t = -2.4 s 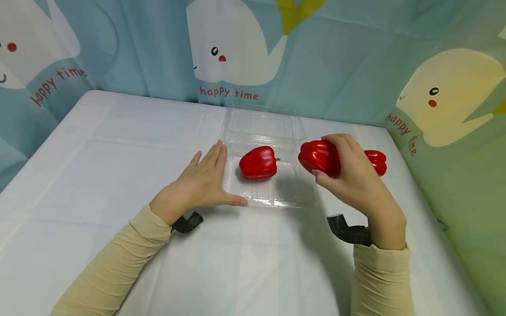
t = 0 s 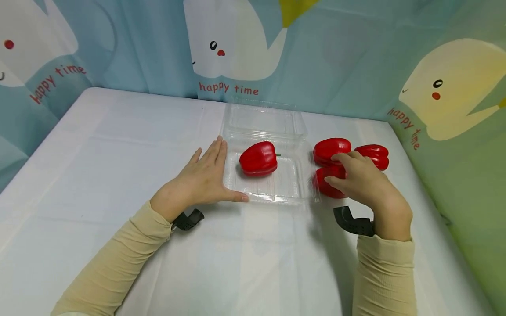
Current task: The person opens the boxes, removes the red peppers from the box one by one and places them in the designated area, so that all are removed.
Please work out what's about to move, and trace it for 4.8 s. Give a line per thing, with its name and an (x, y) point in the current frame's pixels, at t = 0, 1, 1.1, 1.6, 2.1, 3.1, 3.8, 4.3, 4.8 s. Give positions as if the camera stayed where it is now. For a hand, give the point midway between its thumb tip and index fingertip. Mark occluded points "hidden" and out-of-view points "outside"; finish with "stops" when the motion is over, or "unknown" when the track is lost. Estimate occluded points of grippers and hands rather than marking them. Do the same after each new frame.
red bell pepper: (259, 159) (259, 159) (259, 159) (263, 165) (268, 169) (292, 154) (320, 148) (339, 149) (361, 151)
right hand: (339, 170) (279, 160) (274, 161) (268, 166) (268, 168) (296, 152) (326, 144) (342, 144) (365, 148)

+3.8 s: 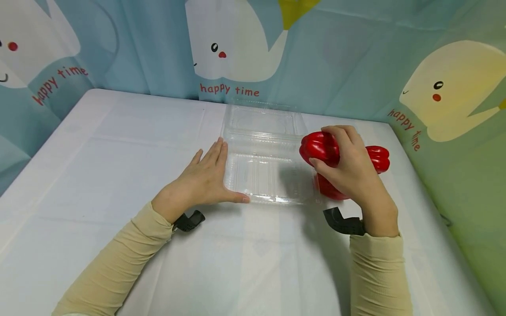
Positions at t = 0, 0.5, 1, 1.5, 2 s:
red bell pepper: (320, 149) (340, 151) (361, 153) (374, 161) (380, 175)
right hand: (327, 146) (342, 145) (366, 149) (381, 159) (383, 172)

